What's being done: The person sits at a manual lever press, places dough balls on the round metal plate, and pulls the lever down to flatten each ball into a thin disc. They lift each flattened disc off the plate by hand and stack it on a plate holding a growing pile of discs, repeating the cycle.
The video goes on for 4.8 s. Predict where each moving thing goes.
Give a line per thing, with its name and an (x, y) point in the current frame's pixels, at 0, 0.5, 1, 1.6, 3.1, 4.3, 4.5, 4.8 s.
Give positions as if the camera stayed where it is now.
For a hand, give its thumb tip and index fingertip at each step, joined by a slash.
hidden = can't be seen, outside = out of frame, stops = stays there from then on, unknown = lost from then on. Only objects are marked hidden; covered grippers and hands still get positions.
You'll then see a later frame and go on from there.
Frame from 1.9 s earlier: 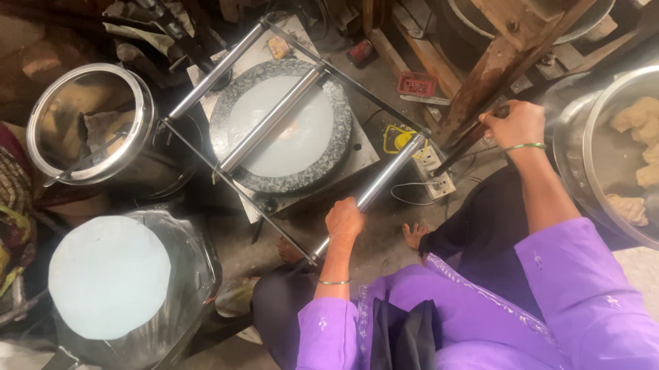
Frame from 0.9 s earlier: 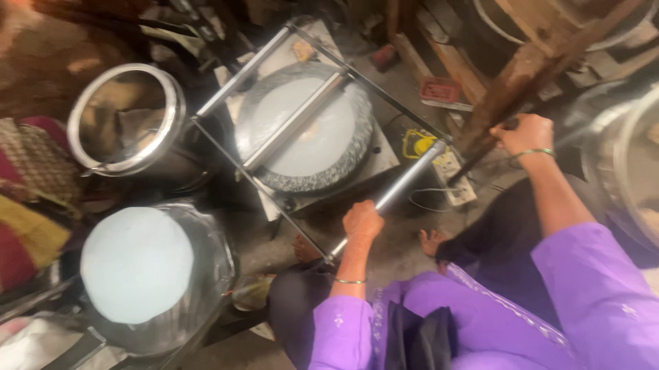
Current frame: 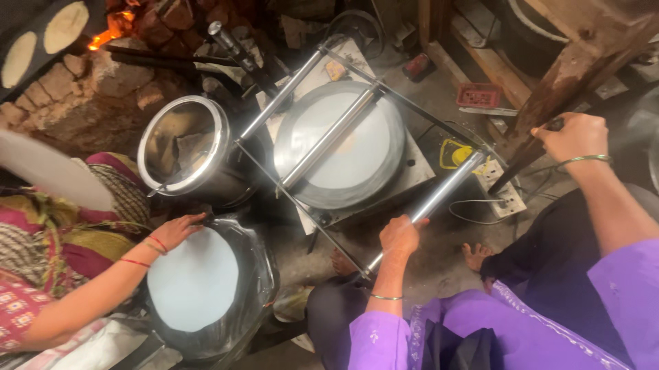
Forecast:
dark wooden stick: (525, 157) (519, 157) (522, 157) (526, 153) (547, 146) (555, 152) (552, 154) (555, 149)
left hand: (427, 221)/(412, 228) (415, 228)/(411, 228) (419, 221)/(408, 226) (420, 221)/(407, 226) (426, 210)/(412, 213) (443, 197)/(427, 201) stops
right hand: (534, 130)/(549, 131) (527, 130)/(541, 137) (530, 131)/(547, 136) (536, 128)/(551, 133) (567, 119)/(579, 125) (571, 131)/(577, 133) (570, 136)/(576, 132) (573, 129)/(580, 134)

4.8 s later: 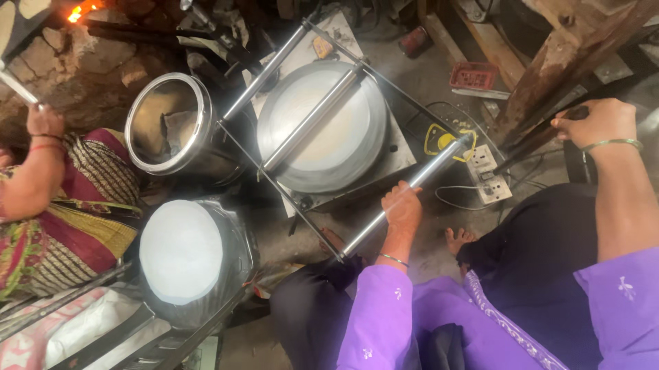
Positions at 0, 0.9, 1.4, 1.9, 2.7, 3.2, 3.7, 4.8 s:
dark wooden stick: (535, 140) (546, 121) (550, 119) hidden hidden hidden hidden hidden
left hand: (421, 182)/(406, 186) (422, 180)/(406, 185) (422, 180)/(408, 185) (415, 197)/(409, 191) (293, 222)/(290, 220) (273, 212)/(275, 211) (291, 200)/(281, 197) (276, 192)/(264, 184)
right hand: (555, 120)/(562, 125) (573, 85)/(576, 84) (569, 76)/(575, 75) (544, 98)/(556, 90) (404, 193)/(400, 189) (401, 190)/(399, 184) (399, 190)/(398, 184) (372, 156)/(381, 149)

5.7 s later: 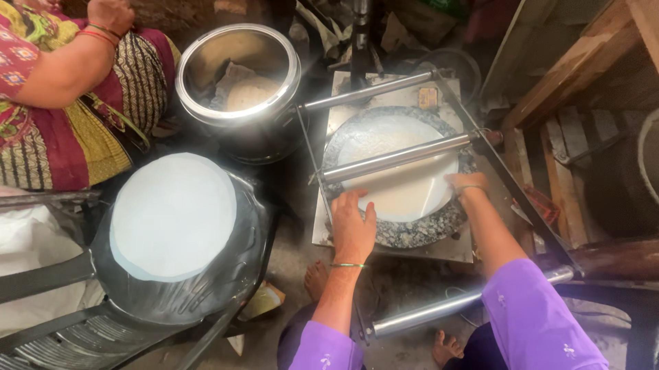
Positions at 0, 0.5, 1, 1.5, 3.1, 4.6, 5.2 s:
round translucent plastic sheet: (396, 168) (404, 180) (409, 199) (407, 199) (414, 218) (426, 193) (397, 169)
round translucent plastic sheet: hidden hidden hidden (414, 210) (364, 107) (192, 215) (192, 215)
flattened dough disc: (397, 180) (406, 186) (412, 199) (411, 199) (370, 118) (201, 219) (201, 219)
left hand: (371, 206)/(365, 193) (408, 220)/(400, 205) (433, 232)/(419, 226) (417, 224)/(412, 226) (368, 195)/(370, 196) (378, 199)/(358, 196) (388, 208)/(364, 200)
right hand: (442, 174)/(452, 179) (442, 198)/(450, 202) (442, 215)/(445, 223) (438, 217)/(443, 223) (370, 71)/(376, 71) (481, 202)/(485, 185) (440, 172)/(449, 160)

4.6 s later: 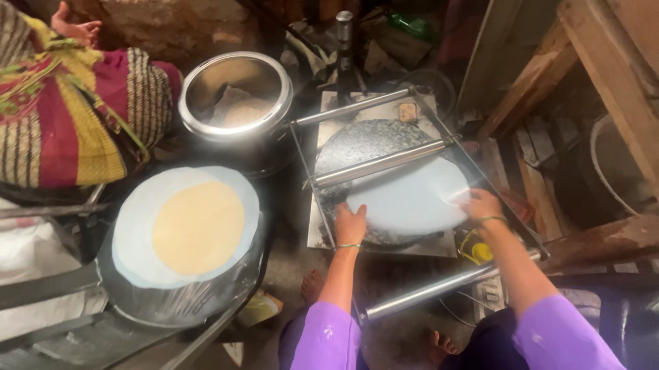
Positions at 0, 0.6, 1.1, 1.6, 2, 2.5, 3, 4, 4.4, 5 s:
round translucent plastic sheet: (409, 197) (381, 178) (384, 181) stops
left hand: (365, 203)/(347, 203) (375, 212)/(353, 207) (376, 213)/(360, 217) (365, 225)/(368, 212) (361, 223)/(356, 212) (381, 250)/(382, 237) (369, 236)/(368, 229) (372, 225)/(373, 220) (364, 222)/(365, 219) (371, 221)/(370, 218)
right hand: (459, 203)/(462, 188) (420, 178)/(428, 168) (436, 182)/(443, 178) (640, 293)/(644, 288) outside outside outside/(617, 290) (355, 190)/(369, 183) (418, 197)/(428, 178) outside

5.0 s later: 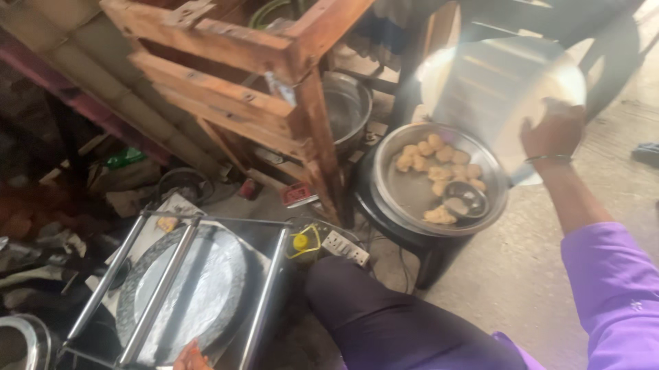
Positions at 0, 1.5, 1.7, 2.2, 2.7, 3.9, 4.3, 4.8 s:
round translucent plastic sheet: (505, 108) (442, 216) (421, 220) (415, 222) (388, 212) (391, 214) (388, 213) (371, 202)
stack of round white plastic sheets: (501, 109) (501, 109) (501, 109) (501, 109) (454, 145) (506, 102) (499, 104) (509, 98)
left hand: (193, 327)/(193, 325) (439, 240)/(405, 222) (381, 245)/(375, 238) (375, 247)/(367, 236) (360, 247)/(354, 236) (363, 248)/(356, 237) (362, 248)/(355, 237) (352, 246)/(344, 235)
right hand: (520, 121)/(537, 106) (398, 210)/(402, 202) (389, 240)/(382, 209) (406, 239)/(392, 205) (461, 202)/(457, 164) (566, 90)/(564, 87) (553, 91)/(565, 80) (466, 140)/(466, 136)

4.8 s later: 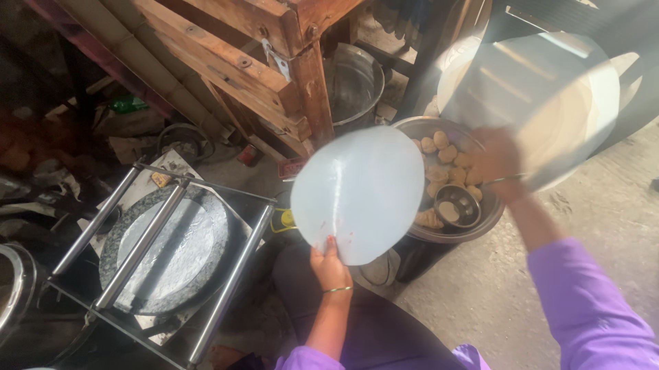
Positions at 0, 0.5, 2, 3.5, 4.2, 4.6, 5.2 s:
round translucent plastic sheet: (357, 195) (191, 227) (87, 310) (105, 296) stops
small dough ball: (439, 173) (419, 159) (183, 256) (146, 248) (151, 255) (145, 251) hidden
left hand: (330, 236)/(325, 223) (206, 288)/(196, 275) (106, 348)/(98, 346) (125, 337)/(118, 334) (126, 332)/(122, 328) stops
right hand: (469, 146)/(471, 142) (411, 159)/(414, 148) (209, 244)/(205, 244) (166, 252)/(176, 237) (157, 266)/(157, 249) (164, 258)/(173, 240) (158, 267)/(155, 252)

